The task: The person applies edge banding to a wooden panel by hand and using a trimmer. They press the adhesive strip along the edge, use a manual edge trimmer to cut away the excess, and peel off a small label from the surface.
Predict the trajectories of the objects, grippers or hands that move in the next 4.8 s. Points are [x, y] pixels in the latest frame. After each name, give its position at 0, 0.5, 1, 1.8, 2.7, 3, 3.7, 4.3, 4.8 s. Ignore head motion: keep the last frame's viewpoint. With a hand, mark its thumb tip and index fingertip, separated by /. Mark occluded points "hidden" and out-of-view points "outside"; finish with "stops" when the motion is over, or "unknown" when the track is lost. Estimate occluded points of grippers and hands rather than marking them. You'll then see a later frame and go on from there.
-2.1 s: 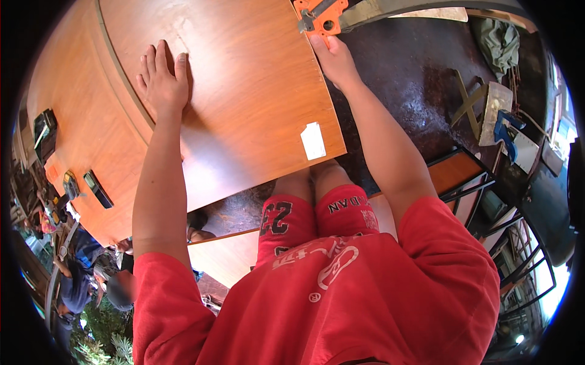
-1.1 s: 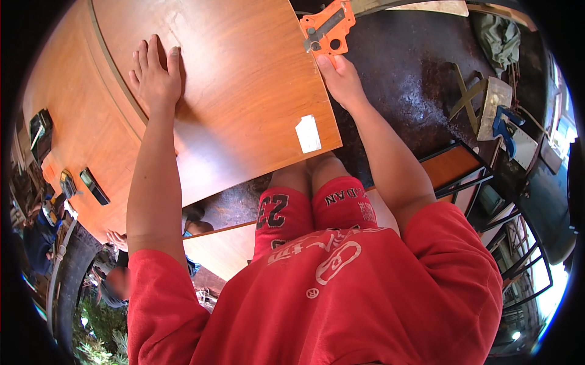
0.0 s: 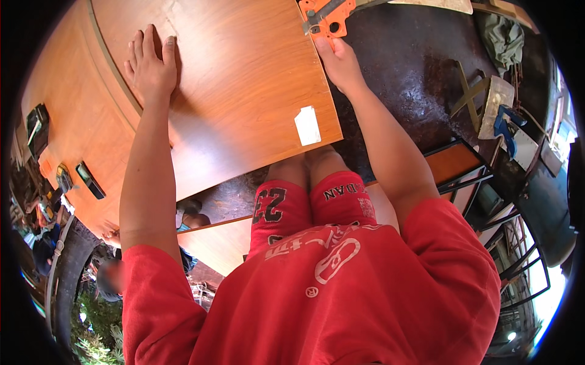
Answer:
orange edge trimmer: [326, 16] [333, 35] [330, 27] [330, 29] [317, 0] outside [337, 53] [323, 13] outside
right hand: [315, 37]/[313, 42] [324, 59]/[320, 63] [319, 51]/[318, 56] [320, 53]/[321, 61] outside [302, 8]/[299, 16] [328, 77]/[328, 83] [314, 35]/[312, 43] [305, 15]/[306, 22]

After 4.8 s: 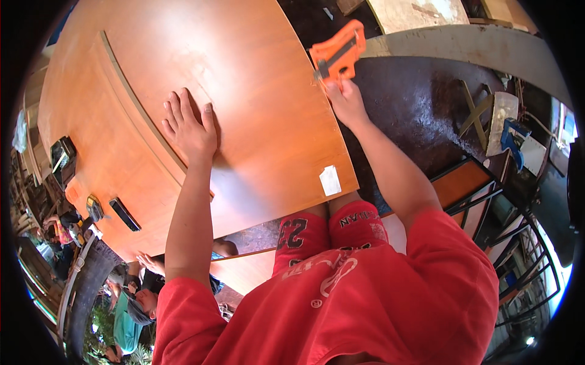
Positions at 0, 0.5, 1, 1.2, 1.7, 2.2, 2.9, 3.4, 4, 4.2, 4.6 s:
orange edge trimmer: [337, 57] [347, 82] [405, 131] [415, 135] [421, 158] [432, 165] [356, 109] [356, 105] [359, 109] [359, 107] [346, 90]
right hand: [325, 78]/[325, 80] [338, 104]/[339, 112] [389, 144]/[387, 143] [400, 154]/[407, 144] [407, 174]/[399, 163] [408, 174]/[417, 162] [354, 135]/[350, 125] [351, 131]/[346, 130] [353, 132]/[349, 130] [353, 130]/[348, 128] [344, 97]/[342, 100]

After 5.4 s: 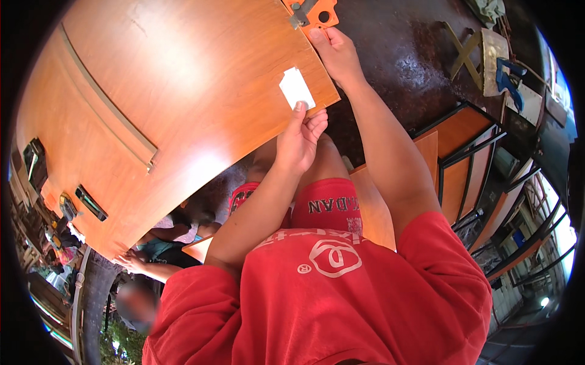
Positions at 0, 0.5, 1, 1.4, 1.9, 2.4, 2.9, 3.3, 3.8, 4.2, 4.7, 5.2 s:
orange edge trimmer: [313, 8] [308, 12] [317, 20] [303, 11] [313, 17] [323, 28] [327, 39] [321, 35] [330, 42] [334, 48] [344, 64] [340, 57]
left hand: [298, 101]/[308, 100] [295, 101]/[307, 101] [294, 101]/[306, 100] [294, 101]/[305, 101] [294, 101]/[305, 99] [292, 100]/[307, 100] [292, 100]/[302, 100] [288, 100]/[302, 100] stops
right hand: [311, 30]/[307, 35] [304, 23]/[303, 28] [317, 43]/[314, 48] [302, 21]/[305, 31] [310, 34]/[308, 37] [321, 51]/[318, 54] [328, 62]/[324, 61] [320, 56]/[317, 57] [329, 66]/[325, 66] [330, 75]/[326, 76] [339, 91]/[337, 87] [338, 83]/[335, 81]

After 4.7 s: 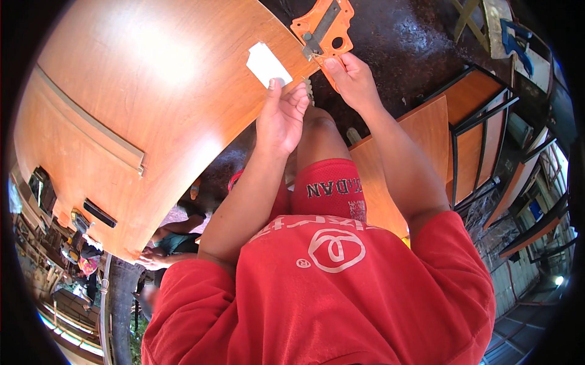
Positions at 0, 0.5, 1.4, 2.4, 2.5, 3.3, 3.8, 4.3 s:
orange edge trimmer: [325, 30] [319, 23] [325, 31] [321, 25] [306, 18] [319, 28] [329, 36] [334, 41]
right hand: [324, 60]/[322, 56] [321, 51]/[318, 50] [326, 60]/[322, 57] [324, 51]/[320, 53] [310, 39]/[307, 41] [322, 53]/[320, 55] [329, 61]/[325, 59] [329, 67]/[327, 64]

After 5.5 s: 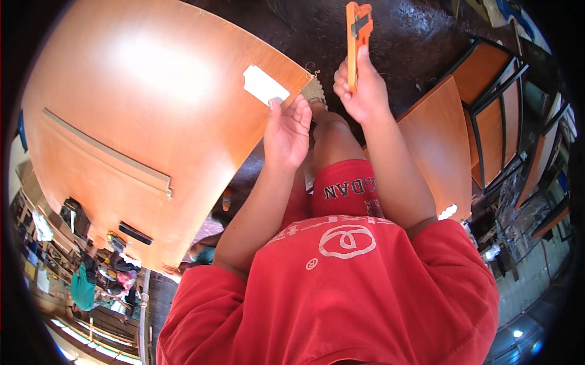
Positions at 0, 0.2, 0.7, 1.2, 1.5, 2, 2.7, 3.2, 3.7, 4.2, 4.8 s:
orange edge trimmer: [357, 34] [372, 32] [362, 50] [372, 56] [362, 51] [365, 49] [360, 43] [367, 45] [364, 19] [349, 6] [338, 10]
left hand: [266, 101]/[288, 92] [320, 142]/[323, 134] [303, 78]/[307, 74] [308, 51]/[303, 46] [301, 80]/[308, 79] [296, 76]/[298, 74] [304, 100]/[304, 77] [301, 96]/[308, 62] [299, 95]/[301, 76] [278, 93]/[289, 86] [299, 102]/[299, 94]
right hand: [363, 46]/[348, 60] [376, 43]/[360, 56] [362, 62]/[351, 74] [374, 66]/[358, 75] [362, 64]/[350, 76] [365, 63]/[354, 75] [361, 55]/[348, 71] [368, 55]/[353, 67] [369, 33]/[359, 45] [352, 19]/[346, 34] [340, 24]/[332, 38]

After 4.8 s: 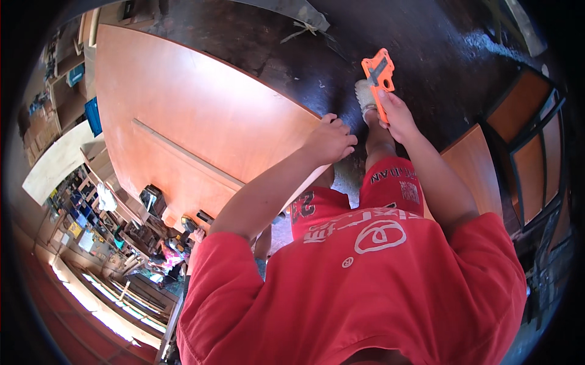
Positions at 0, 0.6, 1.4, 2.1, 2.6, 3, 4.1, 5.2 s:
orange edge trimmer: [379, 75] [374, 71] [399, 72] [411, 76] [411, 72] [376, 45] [339, 70] [251, 156]
left hand: [350, 148]/[351, 141] [266, 84]/[244, 67] [283, 90]/[284, 87] [281, 97]/[278, 90] [302, 94]/[293, 91] [325, 160]/[324, 163] [317, 161]/[322, 159] [257, 174]/[263, 174]
right hand: [381, 88]/[376, 98] [378, 83]/[371, 92] [402, 84]/[398, 92] [413, 87]/[409, 97] [411, 77]/[407, 85] [376, 51]/[379, 60] [350, 88]/[364, 92] [265, 179]/[267, 171]

